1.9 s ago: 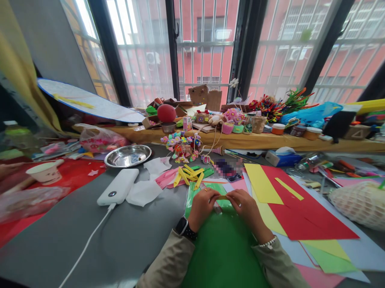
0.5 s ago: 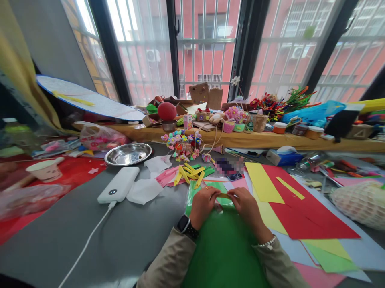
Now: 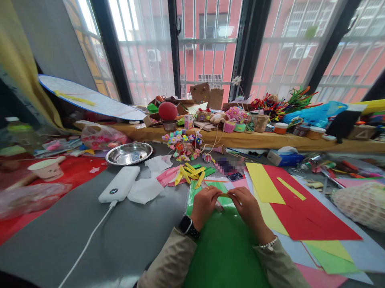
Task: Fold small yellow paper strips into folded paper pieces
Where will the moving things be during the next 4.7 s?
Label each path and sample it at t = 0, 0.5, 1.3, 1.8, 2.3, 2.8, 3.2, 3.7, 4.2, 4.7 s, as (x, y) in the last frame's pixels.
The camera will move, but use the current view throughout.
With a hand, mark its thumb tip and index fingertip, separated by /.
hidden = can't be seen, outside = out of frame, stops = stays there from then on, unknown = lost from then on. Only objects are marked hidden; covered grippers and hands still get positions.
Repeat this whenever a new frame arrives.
small yellow paper strip: (224, 194) (226, 193) (224, 196) (220, 186) (226, 188) (225, 189) (223, 193) (223, 197) (226, 192) (223, 198)
left hand: (221, 194)/(223, 194) (218, 192)/(221, 192) (220, 194)/(222, 193) (212, 186)/(214, 187) (212, 186)/(213, 190) (223, 195)/(221, 181) (227, 199)/(224, 188) (228, 203)/(227, 191) (228, 199)/(227, 192) (222, 193)/(225, 191)
right hand: (231, 195)/(227, 195) (235, 190)/(235, 186) (230, 194)/(227, 195) (243, 185)/(237, 189) (244, 185)/(241, 190) (239, 187)/(237, 193) (237, 189)/(234, 193) (233, 190)/(234, 197) (229, 193)/(228, 194) (232, 191)/(228, 192)

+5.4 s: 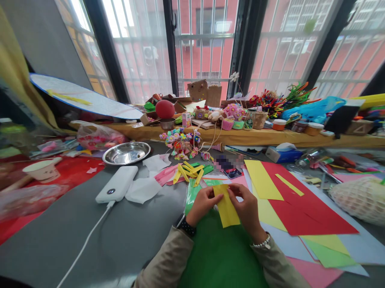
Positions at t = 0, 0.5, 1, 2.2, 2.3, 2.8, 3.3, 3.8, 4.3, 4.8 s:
small yellow paper strip: (227, 206) (221, 204) (218, 204) (217, 210) (218, 210) (218, 208) (218, 208) (216, 204) (218, 207) (218, 209)
left hand: (224, 195)/(224, 192) (221, 190)/(221, 193) (221, 189)/(221, 189) (225, 197)/(225, 199) (225, 197)/(225, 200) (225, 197)/(225, 200) (224, 196)/(224, 200) (221, 193)/(220, 197) (225, 197)/(224, 202) (225, 198)/(223, 204)
right hand: (230, 191)/(229, 186) (229, 195)/(222, 190) (228, 196)/(221, 191) (226, 192)/(225, 195) (227, 192)/(225, 195) (228, 190)/(228, 196) stops

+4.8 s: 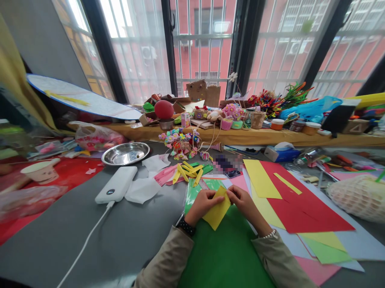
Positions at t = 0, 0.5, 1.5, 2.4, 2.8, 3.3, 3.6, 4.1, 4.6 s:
small yellow paper strip: (217, 208) (220, 193) (217, 179) (217, 181) (220, 182) (221, 181) (222, 181) (221, 180) (220, 179)
left hand: (224, 198)/(222, 203) (209, 182)/(214, 182) (220, 190)/(219, 194) (216, 187)/(216, 189) (217, 188)/(218, 191) (221, 191)/(220, 193) (222, 193)/(222, 192) (223, 196)/(222, 190) (223, 195)/(221, 188)
right hand: (227, 191)/(229, 197) (234, 185)/(233, 189) (225, 190)/(225, 196) (224, 198)/(216, 194) (225, 199)/(219, 197) (225, 194)/(224, 195) (225, 192)/(226, 194) (225, 193)/(227, 189) (226, 191)/(225, 194)

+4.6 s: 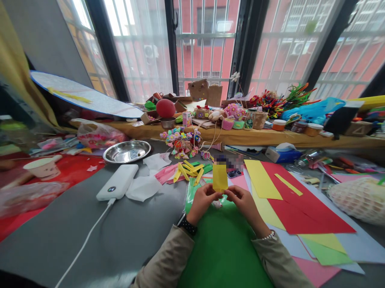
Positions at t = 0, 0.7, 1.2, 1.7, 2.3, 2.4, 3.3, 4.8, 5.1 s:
small yellow paper strip: (220, 178) (221, 180) (217, 180) (216, 180) (217, 181) (217, 181) (216, 181) (226, 195) (222, 200)
left hand: (223, 194)/(221, 188) (224, 195)/(224, 190) (220, 191)/(222, 189) (220, 190)/(221, 189) (221, 191)/(223, 192) (222, 192)/(223, 192) (222, 192)/(222, 191) (228, 198)/(228, 201) (224, 193)/(224, 196)
right hand: (226, 191)/(225, 193) (226, 191)/(227, 195) (225, 192)/(224, 195) (222, 195)/(223, 200) (224, 193)/(224, 198) (224, 193)/(225, 198) (222, 195)/(224, 202) (232, 187)/(231, 187) (228, 189)/(228, 192)

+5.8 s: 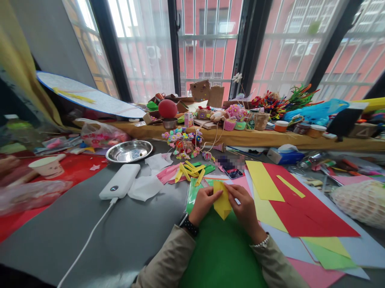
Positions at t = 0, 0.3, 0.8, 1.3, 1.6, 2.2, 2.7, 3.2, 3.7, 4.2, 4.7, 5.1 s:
left hand: (223, 192)/(223, 195) (223, 191)/(223, 195) (222, 191)/(222, 192) (224, 194)/(224, 197) (225, 196)/(225, 201) (226, 196)/(226, 201) (226, 196)/(222, 204) (225, 195)/(223, 201) (225, 195)/(221, 202) (225, 195)/(221, 203) (225, 193)/(219, 201) (226, 196)/(222, 203)
right hand: (230, 193)/(224, 183) (229, 194)/(222, 184) (229, 195)/(221, 185) (230, 190)/(226, 187) (229, 191)/(227, 192) (230, 189)/(226, 192) (229, 190)/(228, 195) stops

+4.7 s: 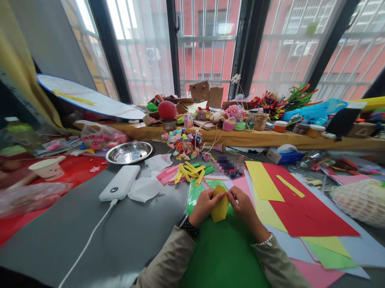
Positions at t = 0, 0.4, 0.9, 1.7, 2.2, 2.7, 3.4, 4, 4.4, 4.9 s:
small yellow paper strip: (220, 204) (221, 206) (221, 207) (220, 205) (219, 203) (220, 205) (225, 180) (218, 182) (220, 183) (224, 184)
left hand: (225, 194)/(220, 202) (226, 196)/(222, 204) (227, 197)/(223, 205) (225, 195)/(221, 203) (223, 193)/(220, 200) (225, 195)/(223, 201) (225, 194)/(224, 194) (219, 188)/(220, 189) (219, 188)/(218, 191) (223, 192)/(220, 193)
right hand: (228, 193)/(228, 200) (229, 192)/(229, 199) (228, 192)/(229, 200) (228, 193)/(230, 200) (228, 192)/(229, 199) (231, 190)/(231, 196) (234, 187)/(234, 190) (231, 189)/(227, 191) (227, 197)/(223, 194) (228, 193)/(228, 195)

